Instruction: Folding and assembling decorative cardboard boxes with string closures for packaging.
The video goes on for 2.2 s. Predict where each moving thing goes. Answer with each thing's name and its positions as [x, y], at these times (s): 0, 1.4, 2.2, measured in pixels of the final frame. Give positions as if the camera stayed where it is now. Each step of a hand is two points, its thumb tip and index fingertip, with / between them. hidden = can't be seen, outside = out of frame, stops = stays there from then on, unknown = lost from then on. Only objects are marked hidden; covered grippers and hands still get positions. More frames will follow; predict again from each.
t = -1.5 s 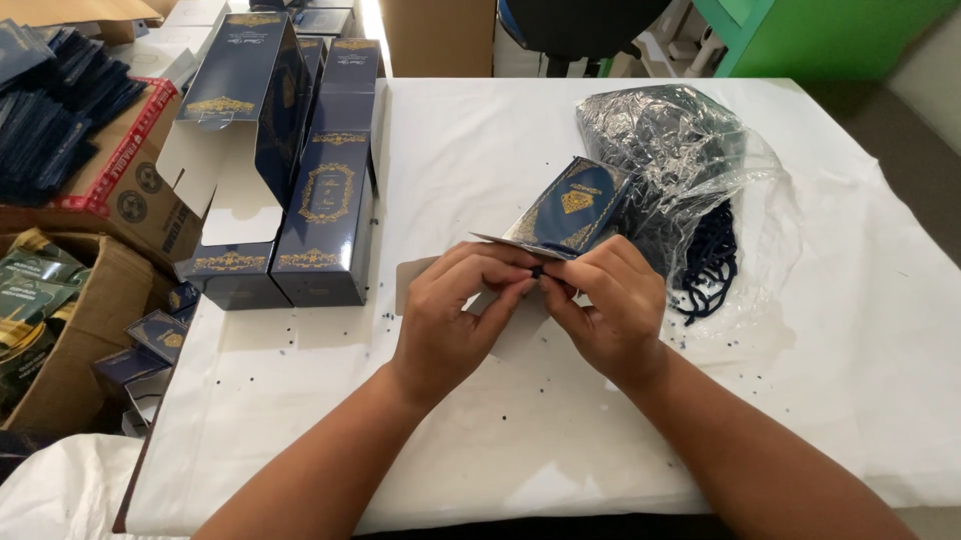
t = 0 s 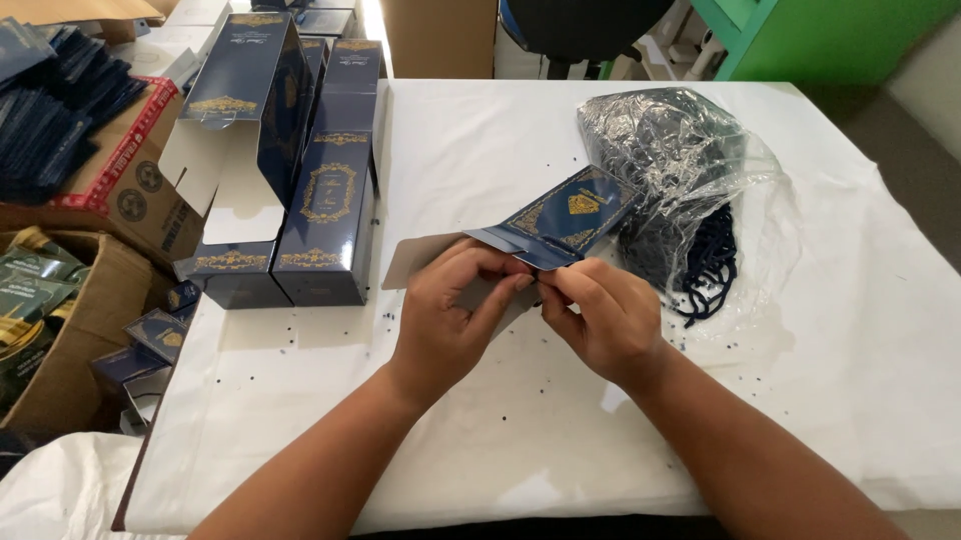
left hand: [523, 273]/[524, 271] [525, 275]/[527, 268] [517, 287]/[510, 297]

